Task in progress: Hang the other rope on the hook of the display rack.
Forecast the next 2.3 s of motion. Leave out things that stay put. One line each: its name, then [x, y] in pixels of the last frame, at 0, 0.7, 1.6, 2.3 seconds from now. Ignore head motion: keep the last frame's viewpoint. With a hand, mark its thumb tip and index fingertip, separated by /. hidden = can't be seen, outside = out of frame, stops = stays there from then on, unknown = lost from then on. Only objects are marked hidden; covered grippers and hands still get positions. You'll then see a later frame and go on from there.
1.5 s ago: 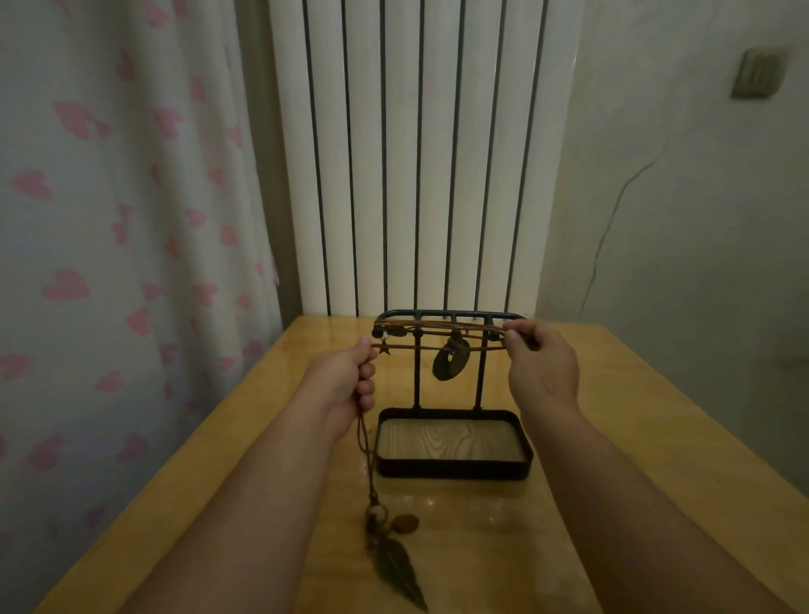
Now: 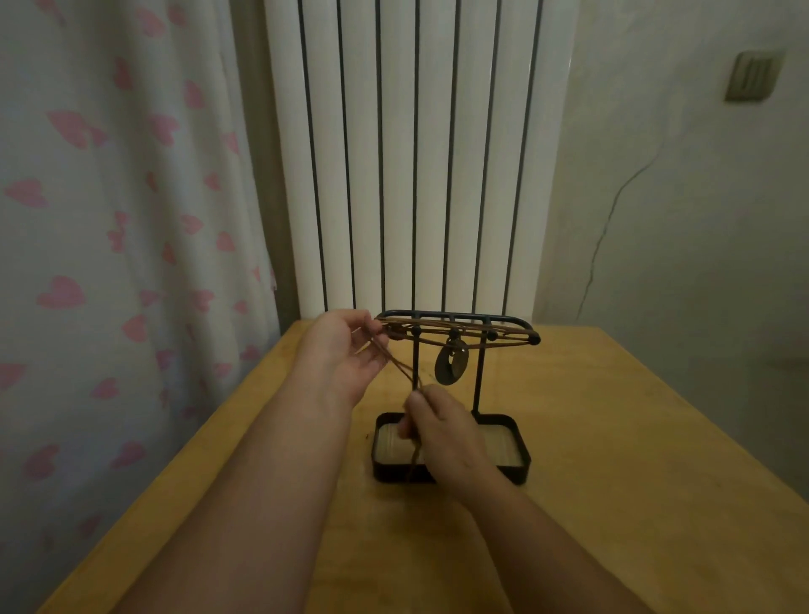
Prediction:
brown cord necklace with leaf pendant: [407, 372] [481, 306] [539, 343] [533, 353]
right hand: [412, 388]/[399, 400] [511, 291]/[505, 296] [549, 337]/[532, 322] [541, 352]/[542, 339]

